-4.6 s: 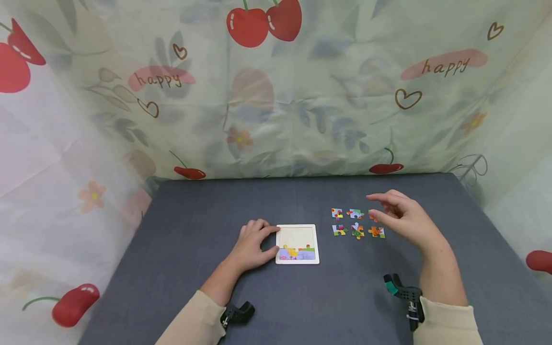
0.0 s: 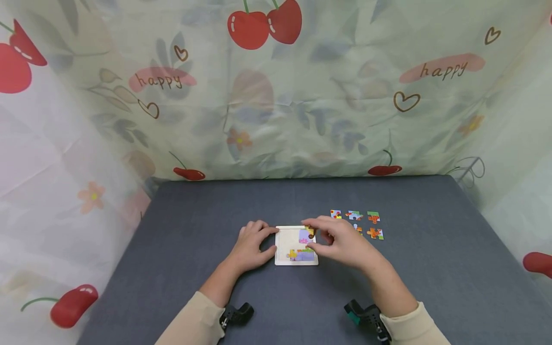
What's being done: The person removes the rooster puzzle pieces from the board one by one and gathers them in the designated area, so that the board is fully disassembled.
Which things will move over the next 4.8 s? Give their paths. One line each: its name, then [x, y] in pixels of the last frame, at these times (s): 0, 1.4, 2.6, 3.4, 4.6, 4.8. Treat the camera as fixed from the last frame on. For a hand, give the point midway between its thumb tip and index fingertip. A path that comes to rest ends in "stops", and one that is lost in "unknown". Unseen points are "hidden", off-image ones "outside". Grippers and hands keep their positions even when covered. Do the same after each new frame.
purple, pink and yellow corner puzzle piece: [306, 235] [341, 247] stops
right hand: [304, 234] [336, 243] [330, 232] [293, 251] [298, 252] [298, 251]

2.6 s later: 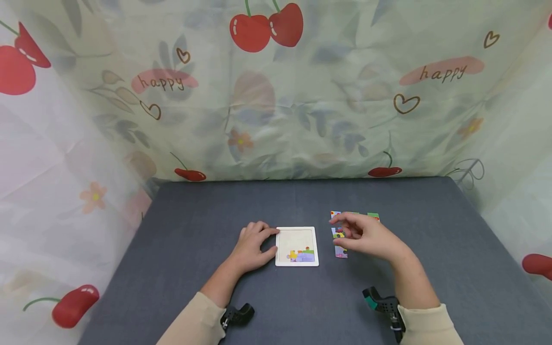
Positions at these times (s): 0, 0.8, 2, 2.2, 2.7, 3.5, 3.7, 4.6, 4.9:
yellow and purple edge puzzle piece: [295, 256] [295, 256] [295, 255] [294, 256] [296, 255] [322, 238] [336, 234] [360, 251] [359, 253]
right hand: [330, 233] [293, 251] [299, 253] [298, 252] [296, 251] [326, 235] [339, 231] [363, 246] [361, 249]

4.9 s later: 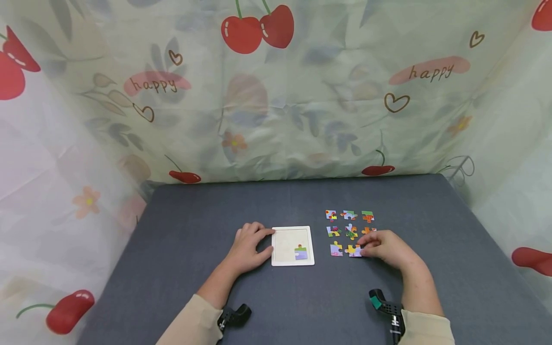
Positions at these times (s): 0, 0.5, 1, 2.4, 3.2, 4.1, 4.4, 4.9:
green and purple corner puzzle piece: [301, 253] [301, 253] [301, 253] [301, 253] [302, 254] [304, 254] [303, 252] [323, 234]
right hand: [356, 247] [356, 236] [334, 231] [298, 251] [301, 252] [301, 252] [302, 247] [319, 231]

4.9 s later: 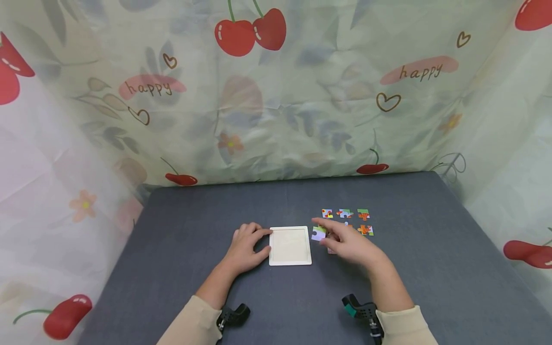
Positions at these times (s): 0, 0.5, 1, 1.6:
green and purple corner puzzle piece: [319, 233] [340, 226] [361, 227] hidden
right hand: [315, 229] [339, 222] [358, 223] unknown

